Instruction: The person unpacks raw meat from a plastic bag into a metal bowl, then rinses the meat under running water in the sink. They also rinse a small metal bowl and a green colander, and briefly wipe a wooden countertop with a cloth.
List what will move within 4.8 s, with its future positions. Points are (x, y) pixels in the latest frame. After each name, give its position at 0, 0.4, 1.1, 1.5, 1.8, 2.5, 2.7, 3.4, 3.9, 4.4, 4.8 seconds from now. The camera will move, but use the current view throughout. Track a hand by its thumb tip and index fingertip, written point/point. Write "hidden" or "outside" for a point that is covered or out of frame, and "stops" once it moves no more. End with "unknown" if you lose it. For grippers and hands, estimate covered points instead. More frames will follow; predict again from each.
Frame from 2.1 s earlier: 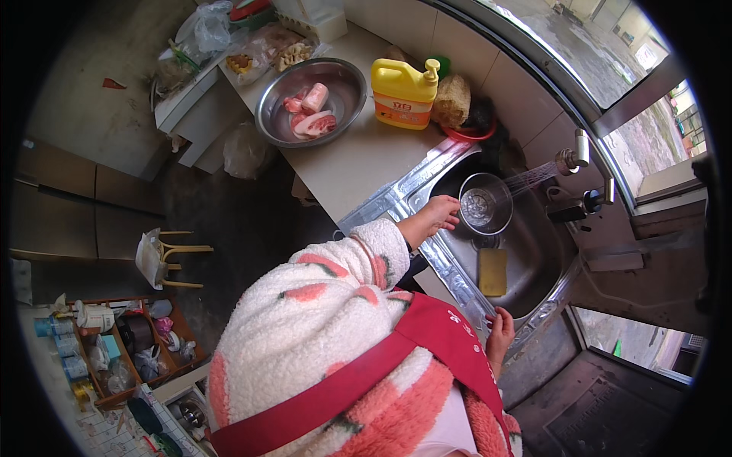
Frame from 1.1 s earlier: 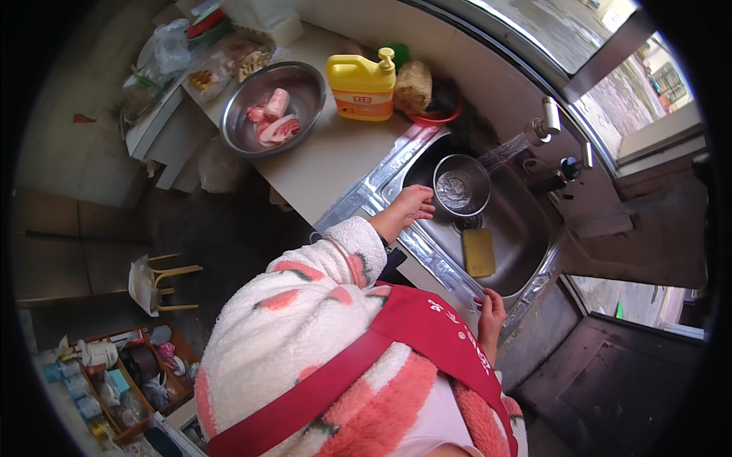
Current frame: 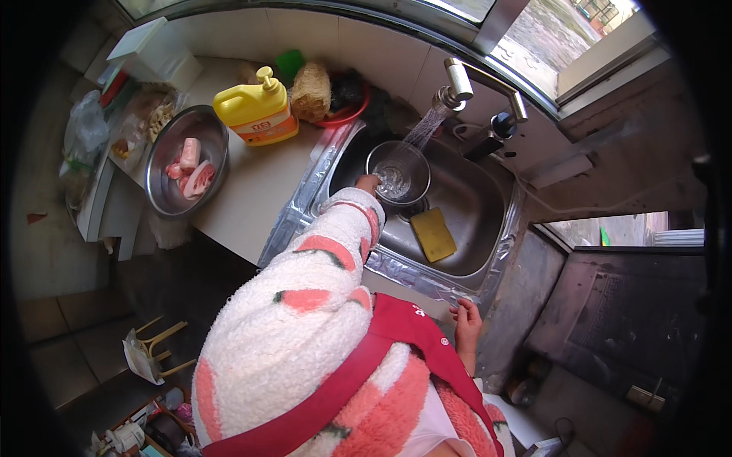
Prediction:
small metal bowl: (397, 174) (405, 168) (413, 149) (415, 147) (415, 149) (412, 154) (412, 155) (412, 154) (413, 153) (414, 153) (378, 160)
left hand: (380, 179)/(383, 183) (385, 181)/(384, 179) (383, 163)/(374, 154) (388, 160)/(383, 155) (390, 161)/(383, 156) (389, 165)/(387, 164) (390, 165)/(388, 164) (391, 166)/(389, 166) (392, 163)/(390, 164) (393, 166)/(386, 161) (344, 176)/(346, 177)
right hand: (461, 308)/(460, 301) (460, 304)/(458, 298) (453, 291)/(451, 283) (454, 293)/(452, 287) (454, 294)/(452, 288) (452, 295)/(450, 289) (452, 295)/(450, 289) (452, 296)/(449, 289) (452, 294)/(449, 288) (452, 293)/(450, 287) (447, 285)/(443, 279)

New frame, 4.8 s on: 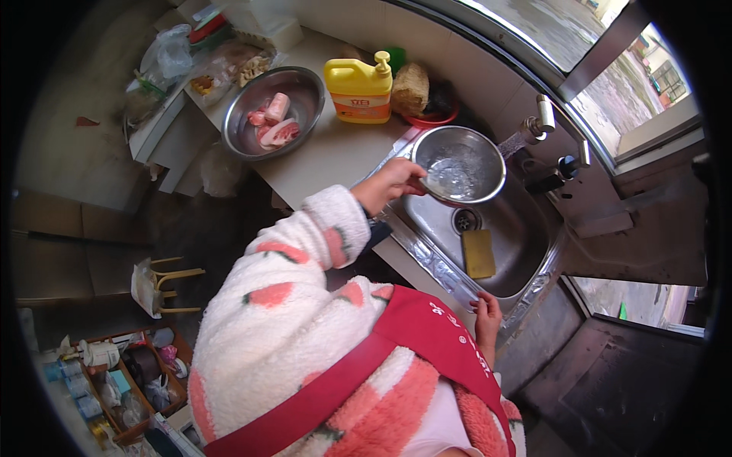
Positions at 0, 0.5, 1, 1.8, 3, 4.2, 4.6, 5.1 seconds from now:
small metal bowl: (457, 166) (267, 116) (231, 84) (477, 161) (495, 167) (493, 170) stops
left hand: (424, 171)/(424, 172) (243, 143)/(242, 142) (229, 120)/(220, 115) (448, 164)/(443, 164) (471, 170)/(466, 171) (469, 172)/(465, 174) stops
right hand: (482, 300)/(480, 294) (473, 288)/(471, 282) (474, 291)/(471, 286) (479, 305)/(478, 299) (558, 204)/(567, 184) stops

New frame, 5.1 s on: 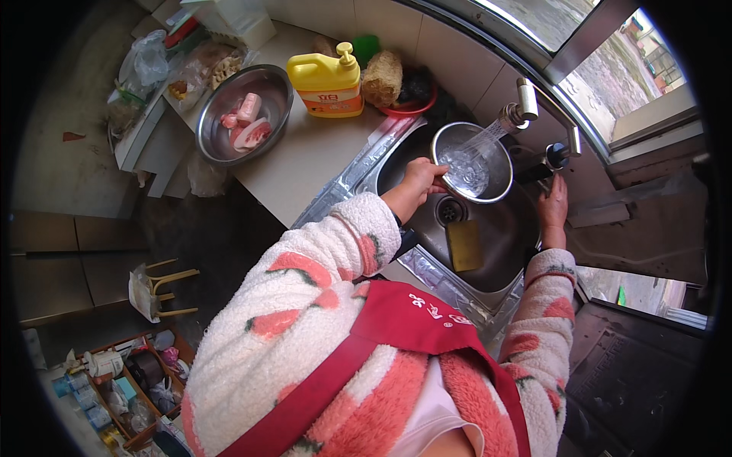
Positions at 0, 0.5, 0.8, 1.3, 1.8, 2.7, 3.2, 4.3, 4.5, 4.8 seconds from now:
small metal bowl: (472, 162) (471, 163) (469, 165) (467, 165) (467, 167) (468, 169) (470, 169) (469, 170) (406, 155) (278, 128)
left hand: (447, 165)/(444, 168) (446, 166)/(443, 169) (446, 168)/(443, 170) (446, 169)/(443, 171) (446, 170)/(443, 172) (445, 172)/(444, 174) (447, 172)/(446, 174) (444, 171)/(440, 173) (360, 164)/(365, 164) (237, 155)/(240, 153)

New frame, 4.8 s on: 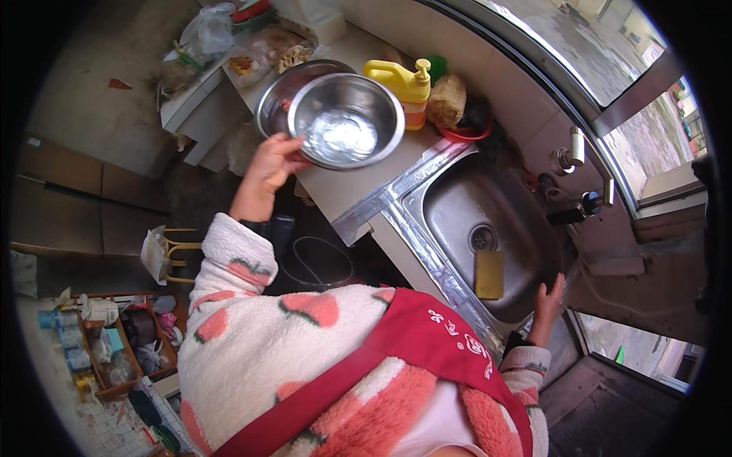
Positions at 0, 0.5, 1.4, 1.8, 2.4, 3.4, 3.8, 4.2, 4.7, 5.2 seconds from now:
small metal bowl: (345, 121) (267, 80) (470, 215) (463, 200) (476, 220) hidden hidden hidden hidden hidden
left hand: (302, 137)/(304, 136) (263, 109)/(253, 104) (439, 211)/(451, 203) (444, 188)/(441, 187) (488, 212)/(482, 205) unknown
right hand: (545, 285)/(561, 273) (543, 286)/(558, 272) (509, 369)/(525, 366) (457, 416)/(469, 419) (419, 443)/(429, 444) (416, 427)/(423, 429) (401, 429)/(405, 431) (388, 452)/(391, 453) outside outside

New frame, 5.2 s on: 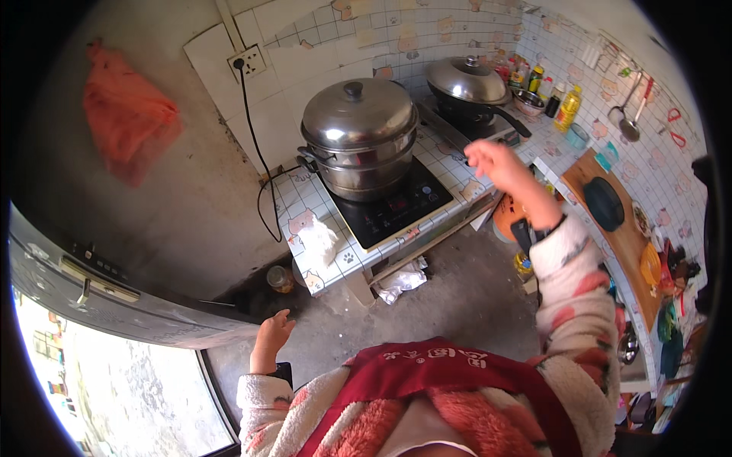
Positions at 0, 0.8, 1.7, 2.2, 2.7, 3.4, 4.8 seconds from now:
domed steel steamer lid: (358, 112) (356, 124) (469, 65) (466, 75) (465, 73) (471, 71) (471, 71)
dark green plastic colander: (604, 202) (604, 202) hidden hidden hidden (603, 201) (343, 257)
left hand: (292, 325)/(286, 313) (324, 344)/(314, 339) (364, 299)/(352, 293) (376, 289)/(364, 284) (366, 272)/(355, 266) (390, 256)/(383, 255) (325, 321)/(328, 315)
right hand: (476, 160)/(466, 156) (346, 99)/(345, 94) (477, 49)/(483, 48) (470, 59)/(477, 59) (474, 64)/(467, 59) (585, 209)/(594, 211) (371, 129)/(366, 129)

